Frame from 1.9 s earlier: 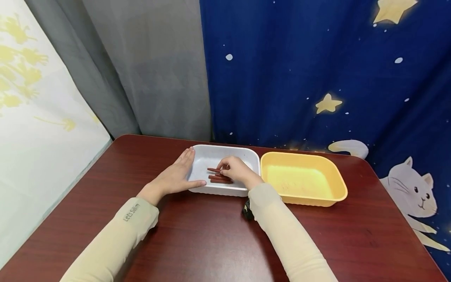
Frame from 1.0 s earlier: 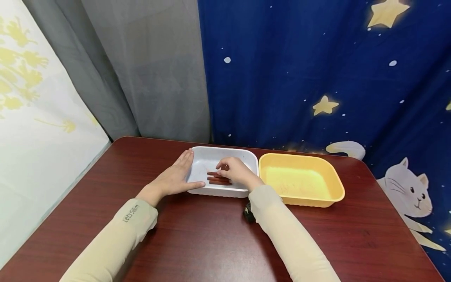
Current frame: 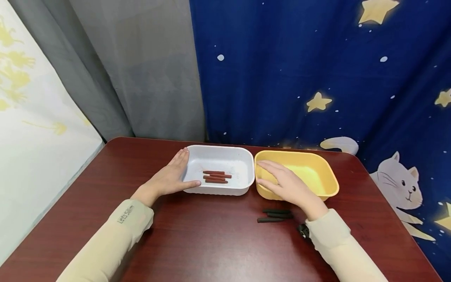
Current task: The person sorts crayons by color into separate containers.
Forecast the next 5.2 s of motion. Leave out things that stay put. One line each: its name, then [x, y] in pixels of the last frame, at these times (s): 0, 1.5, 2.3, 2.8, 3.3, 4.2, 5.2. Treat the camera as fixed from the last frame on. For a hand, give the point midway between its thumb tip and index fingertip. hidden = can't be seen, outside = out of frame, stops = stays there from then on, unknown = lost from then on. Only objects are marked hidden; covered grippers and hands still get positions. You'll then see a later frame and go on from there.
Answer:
black crayon: [270, 220] [270, 220] [270, 220] [270, 220] [270, 220] [273, 218] [278, 214]
right hand: [253, 172] [312, 175] [312, 175] unknown

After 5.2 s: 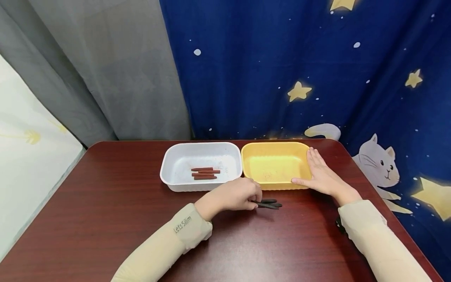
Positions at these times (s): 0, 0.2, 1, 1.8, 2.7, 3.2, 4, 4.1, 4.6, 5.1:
black crayon: [266, 205] [265, 197] [272, 172] [278, 175] [275, 178] stops
left hand: [252, 206] [253, 198] [259, 174] [267, 177] [270, 175] [261, 181] [255, 206] stops

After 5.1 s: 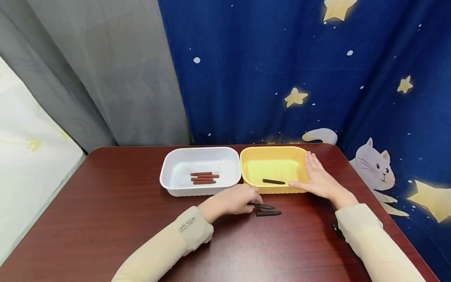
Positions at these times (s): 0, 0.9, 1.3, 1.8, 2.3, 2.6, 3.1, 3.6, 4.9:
black crayon: [263, 206] [272, 178] [274, 172] [279, 171] [279, 175] [276, 176] stops
left hand: [252, 208] [260, 180] [264, 173] [268, 172] [268, 176] [267, 176] [268, 176] [269, 175] [271, 206]

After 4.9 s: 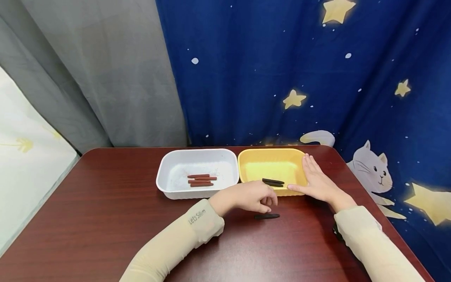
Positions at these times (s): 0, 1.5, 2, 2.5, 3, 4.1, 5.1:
black crayon: [267, 216] [268, 219] [271, 218] [277, 213] [281, 201] [272, 173] [266, 176]
left hand: [269, 209] [262, 220] [264, 220] [270, 215] [275, 201] [265, 173] [260, 176]

